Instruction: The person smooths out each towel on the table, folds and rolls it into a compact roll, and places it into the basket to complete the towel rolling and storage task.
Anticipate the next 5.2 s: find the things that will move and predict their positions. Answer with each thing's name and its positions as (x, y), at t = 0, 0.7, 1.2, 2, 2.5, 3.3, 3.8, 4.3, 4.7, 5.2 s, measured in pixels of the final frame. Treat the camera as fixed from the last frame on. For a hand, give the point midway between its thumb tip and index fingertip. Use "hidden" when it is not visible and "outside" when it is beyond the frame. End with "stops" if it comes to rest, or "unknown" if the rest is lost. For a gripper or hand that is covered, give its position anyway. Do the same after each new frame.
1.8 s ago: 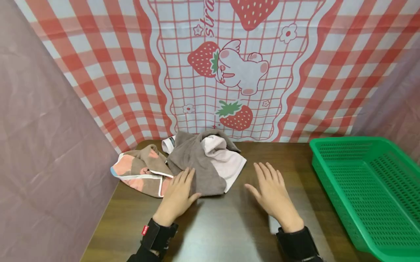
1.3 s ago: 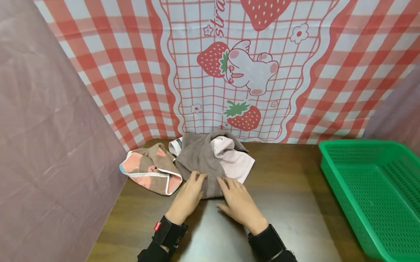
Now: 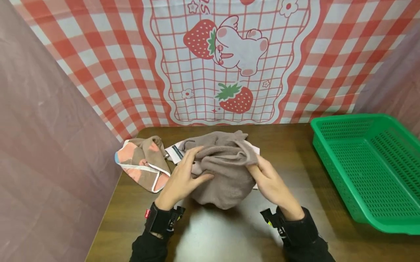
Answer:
gray-brown towel: (222, 171) (227, 179) (221, 180) (181, 170) (196, 177) (240, 237) (229, 214) (229, 190) (236, 190) (232, 209)
pale pink towel with dark stripe: (176, 152) (176, 152) (176, 152) (176, 152) (176, 152) (176, 152) (220, 148) (219, 142) stops
left hand: (213, 162) (220, 172) (203, 185) (110, 156) (56, 173) (166, 230) (180, 187) (166, 180) (142, 184) unknown
right hand: (245, 154) (241, 170) (242, 170) (267, 178) (337, 169) (283, 208) (256, 160) (285, 169) (328, 181) unknown

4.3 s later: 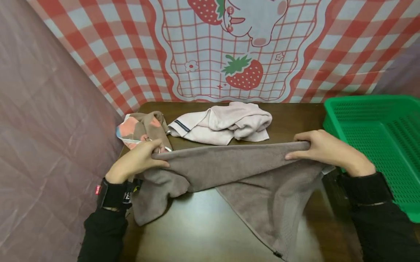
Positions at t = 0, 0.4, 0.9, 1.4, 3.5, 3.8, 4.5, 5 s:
gray-brown towel: (233, 173) (241, 173) (236, 193) (229, 218) (223, 196) (228, 196) (226, 189) (222, 175)
left hand: (168, 160) (142, 163) unknown
right hand: (294, 154) (343, 169) unknown

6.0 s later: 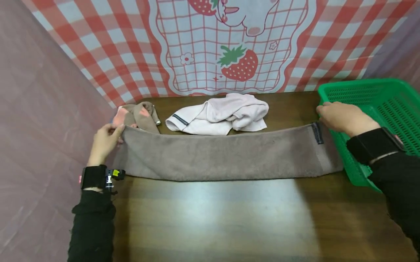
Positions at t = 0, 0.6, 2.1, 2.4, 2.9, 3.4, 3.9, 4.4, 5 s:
gray-brown towel: (223, 156) (224, 156) (232, 154) (233, 151) (222, 157) (218, 158) (217, 166) (222, 162) (222, 161)
left hand: (128, 129) (198, 164) (239, 161) (251, 162) (274, 169) (267, 190) (263, 196) (270, 186) (257, 163)
right hand: (322, 121) (323, 165) unknown

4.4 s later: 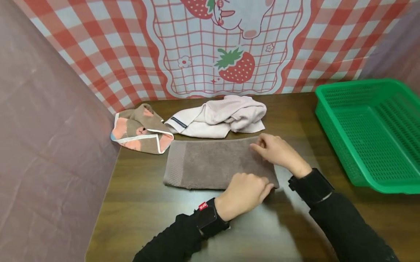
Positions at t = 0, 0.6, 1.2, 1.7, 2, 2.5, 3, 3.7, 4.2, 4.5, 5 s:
gray-brown towel: (220, 164) (221, 163) (222, 161) (214, 160) (213, 160) (226, 155) (227, 158) (226, 159) (238, 161) (243, 157) (232, 160)
left hand: (268, 187) (255, 164) (254, 171) (240, 162) (241, 163) (249, 163) (240, 175) (231, 161) (241, 164) (241, 170) (221, 168)
right hand: (257, 148) (272, 158) (250, 147) (242, 155) (252, 154) (260, 152) (239, 152) (238, 151) (255, 152) (248, 151) (223, 161)

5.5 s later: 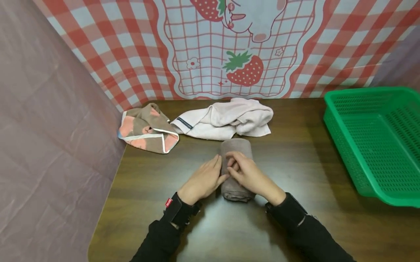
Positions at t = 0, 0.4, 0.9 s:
gray-brown towel: (237, 169) (243, 170) (251, 184)
left hand: (229, 165) (235, 172) (253, 179)
right hand: (231, 161) (249, 168) (255, 177)

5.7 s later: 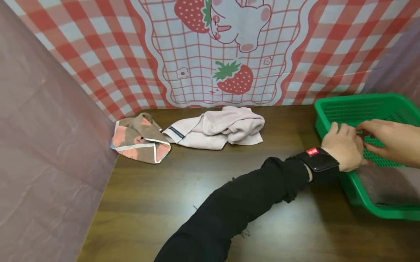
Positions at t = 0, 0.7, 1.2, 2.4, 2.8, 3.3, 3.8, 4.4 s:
pale pink towel with dark stripe: (218, 128) (218, 128) (218, 128) (220, 137) (225, 155) (227, 170) (218, 171) (215, 164)
left hand: (366, 151) (270, 161) unknown

